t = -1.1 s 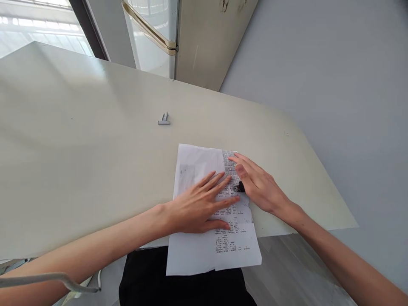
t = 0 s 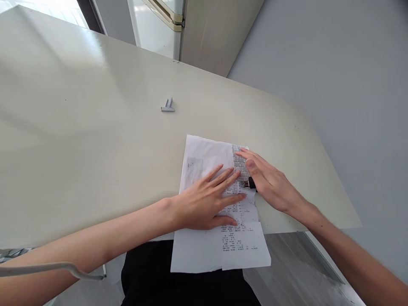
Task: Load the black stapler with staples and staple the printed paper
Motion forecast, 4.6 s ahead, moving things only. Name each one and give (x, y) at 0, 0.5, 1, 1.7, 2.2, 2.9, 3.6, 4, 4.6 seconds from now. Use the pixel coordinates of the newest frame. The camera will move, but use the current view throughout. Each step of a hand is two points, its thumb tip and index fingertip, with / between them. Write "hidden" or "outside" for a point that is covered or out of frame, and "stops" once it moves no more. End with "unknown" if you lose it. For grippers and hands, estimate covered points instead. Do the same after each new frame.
black stapler with orange end: (252, 183) (247, 184) (266, 184) (258, 183) (254, 183) (266, 182) (270, 179) stops
printed white paper: (219, 205) (219, 204) (220, 203) (219, 202) (219, 202) (219, 200) (216, 194) stops
right hand: (247, 161)/(234, 154) (240, 164)/(231, 154) (231, 167)/(224, 153) (262, 162)/(246, 157) (256, 163)/(242, 157) (289, 180)/(275, 177) (279, 188)/(275, 176) stops

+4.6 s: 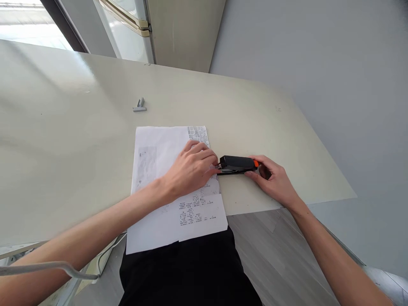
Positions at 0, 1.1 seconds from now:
black stapler with orange end: (238, 165) (245, 160)
right hand: (247, 170)/(244, 161) (258, 166)/(253, 157)

